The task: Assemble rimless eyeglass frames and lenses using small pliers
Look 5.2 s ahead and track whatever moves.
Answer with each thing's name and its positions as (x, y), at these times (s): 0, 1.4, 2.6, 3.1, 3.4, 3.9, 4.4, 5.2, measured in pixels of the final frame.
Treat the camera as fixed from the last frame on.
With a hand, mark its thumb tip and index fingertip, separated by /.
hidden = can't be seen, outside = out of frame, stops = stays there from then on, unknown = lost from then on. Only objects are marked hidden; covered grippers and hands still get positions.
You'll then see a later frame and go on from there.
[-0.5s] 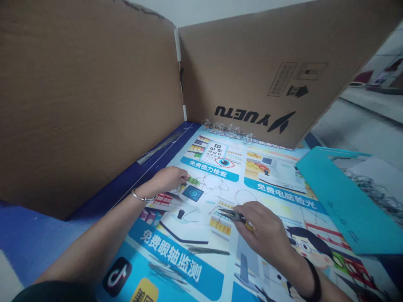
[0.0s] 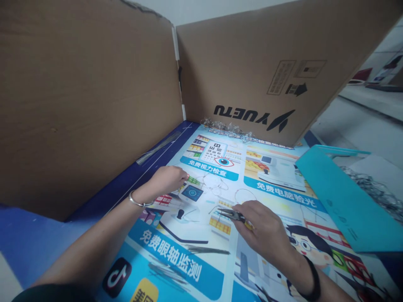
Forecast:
small pliers with yellow-black handles: (239, 217) (238, 218) (301, 287) (285, 296) (268, 295) outside outside (249, 274)
thin wire eyeglass frame: hidden hidden hidden hidden hidden (182, 173) (209, 196) (219, 237)
left hand: (183, 179)/(182, 183) (176, 181)/(175, 186) (176, 183)/(182, 184) (179, 183)/(178, 185) (180, 182)/(180, 183) (181, 167)/(178, 172) (205, 185)/(198, 190) (229, 221)/(215, 224)
right hand: (239, 218)/(234, 209) (238, 219)/(233, 210) (277, 301)/(267, 277) (267, 298)/(256, 282) (247, 296)/(241, 286) (240, 295)/(235, 287) (255, 301)/(257, 282) (255, 276)/(250, 261)

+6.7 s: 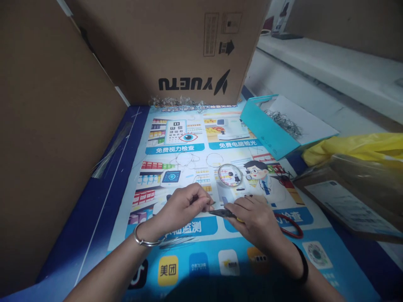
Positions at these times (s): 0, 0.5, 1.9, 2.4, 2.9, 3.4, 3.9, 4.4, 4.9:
small pliers with yellow-black handles: (229, 214) (229, 214) (220, 215) (221, 215) (223, 216) (224, 218) (220, 226) stops
thin wire eyeglass frame: (212, 203) (214, 204) (208, 203) (208, 202) (208, 201) (211, 205) (191, 177) hidden hidden
left hand: (209, 199)/(209, 204) (211, 201)/(211, 206) (209, 194)/(206, 202) (209, 193)/(206, 201) (209, 200)/(208, 203) (208, 203)/(206, 206) (188, 177)/(188, 181) (172, 185)/(171, 190) (169, 195)/(169, 198)
right hand: (229, 213)/(227, 207) (227, 214)/(227, 210) (228, 213)/(221, 208) (227, 213)/(221, 205) (224, 217)/(223, 207) (223, 218)/(222, 212) (223, 225)/(218, 219) stops

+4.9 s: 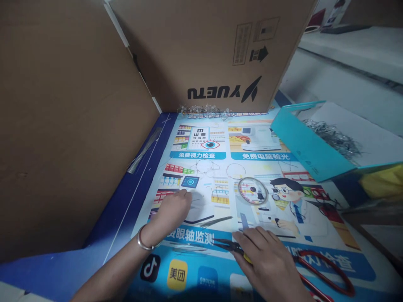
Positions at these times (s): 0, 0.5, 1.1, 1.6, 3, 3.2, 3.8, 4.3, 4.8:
small pliers with yellow-black handles: (234, 247) (235, 246) (263, 229) (257, 237) (248, 231) (257, 230) (245, 185) (242, 187) (242, 188)
thin wire eyeglass frame: (194, 200) (196, 198) (233, 215) (240, 224) (234, 219) (229, 210) (222, 182) (216, 186) (216, 188)
left hand: (186, 199)/(186, 202) (187, 197)/(187, 200) (227, 211)/(232, 214) (235, 218)/(239, 224) (234, 208)/(231, 220) (227, 198)/(225, 206) (222, 169)/(219, 177) (220, 172)/(217, 179) (221, 174)/(217, 180)
right hand: (239, 247)/(233, 237) (238, 246)/(233, 235) (253, 228)/(254, 222) (247, 233)/(259, 247) (238, 227)/(245, 238) (249, 226)/(256, 239) (251, 184)/(245, 178) (245, 183)/(241, 177) (245, 184)/(241, 179)

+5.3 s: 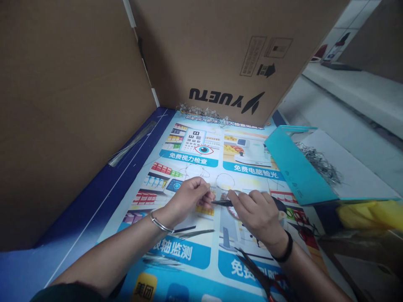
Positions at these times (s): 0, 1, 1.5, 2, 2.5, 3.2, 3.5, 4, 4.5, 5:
small pliers with yellow-black handles: (229, 203) (231, 202) (223, 210) (222, 210) (222, 210) (222, 211) (223, 209) (227, 214) (228, 213) (228, 206)
thin wire eyeglass frame: (208, 197) (213, 195) (212, 200) (213, 200) (213, 201) (214, 200) (214, 200) (218, 206) (219, 207) (205, 200)
left hand: (213, 183)/(208, 192) (214, 186)/(209, 194) (213, 188)/(211, 197) (216, 191)/(212, 199) (215, 192)/(213, 199) (216, 192)/(213, 199) (214, 191)/(213, 199) (218, 198)/(219, 205) (218, 200)/(221, 205) (199, 197)/(198, 204)
right hand: (234, 200)/(229, 192) (233, 202)/(232, 196) (230, 210)/(222, 199) (229, 210)/(221, 200) (228, 209)/(222, 200) (228, 208)/(222, 199) (230, 208)/(224, 200) (229, 214)/(225, 211) (229, 212)/(225, 209) (231, 205)/(227, 199)

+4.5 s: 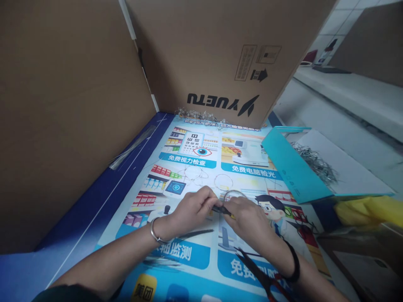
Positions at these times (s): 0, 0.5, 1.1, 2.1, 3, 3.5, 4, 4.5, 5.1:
small pliers with yellow-black handles: (227, 212) (226, 205) (223, 208) (223, 209) (223, 209) (223, 210) (232, 203) (235, 205) (233, 206)
thin wire eyeglass frame: (217, 205) (203, 199) (195, 200) (195, 200) (195, 200) (195, 200) hidden hidden hidden
thin wire eyeglass frame: hidden hidden hidden hidden (178, 174) (181, 172) (208, 198) (217, 206) (219, 203)
left hand: (216, 198)/(218, 204) (198, 197)/(197, 204) (167, 177)/(166, 180) (166, 172)/(167, 174) (166, 172)/(167, 173) (170, 172)/(178, 170) (201, 200)/(204, 202) (212, 211)/(213, 215) (219, 205)/(220, 202)
right hand: (227, 211)/(224, 208) (229, 204)/(225, 199) (227, 206)/(222, 200) (225, 207)/(221, 201) (225, 208)/(220, 202) (225, 208)/(220, 202) (226, 203)/(224, 203) (224, 207)/(222, 211) (224, 207)/(226, 213)

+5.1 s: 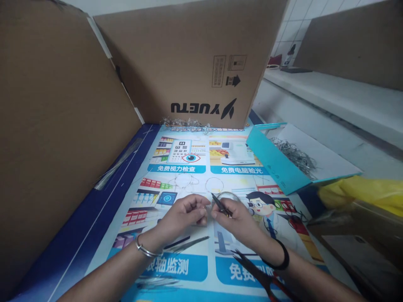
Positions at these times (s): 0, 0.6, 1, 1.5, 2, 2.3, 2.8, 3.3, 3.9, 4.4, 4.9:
small pliers with yellow-black handles: (224, 209) (223, 205) (218, 209) (217, 210) (217, 210) (219, 212) (220, 209) (213, 214) stops
thin wire eyeglass frame: (210, 208) (198, 202) (198, 205) (198, 206) (198, 206) (202, 207) (205, 204) (199, 205) stops
left hand: (207, 210)/(210, 207) (194, 191)/(194, 201) (198, 192)/(195, 203) (198, 194)/(196, 204) (197, 194)/(197, 205) (197, 201)/(203, 209) (199, 203)/(203, 210) (198, 197)/(197, 205) (201, 199)/(198, 209) stops
right hand: (214, 212)/(218, 217) (223, 203)/(221, 203) (222, 206)/(218, 199) (221, 206)/(217, 199) (222, 208)/(217, 201) (220, 212)/(219, 212) (223, 211)/(220, 208) (219, 211)/(212, 203) (218, 213)/(210, 204) stops

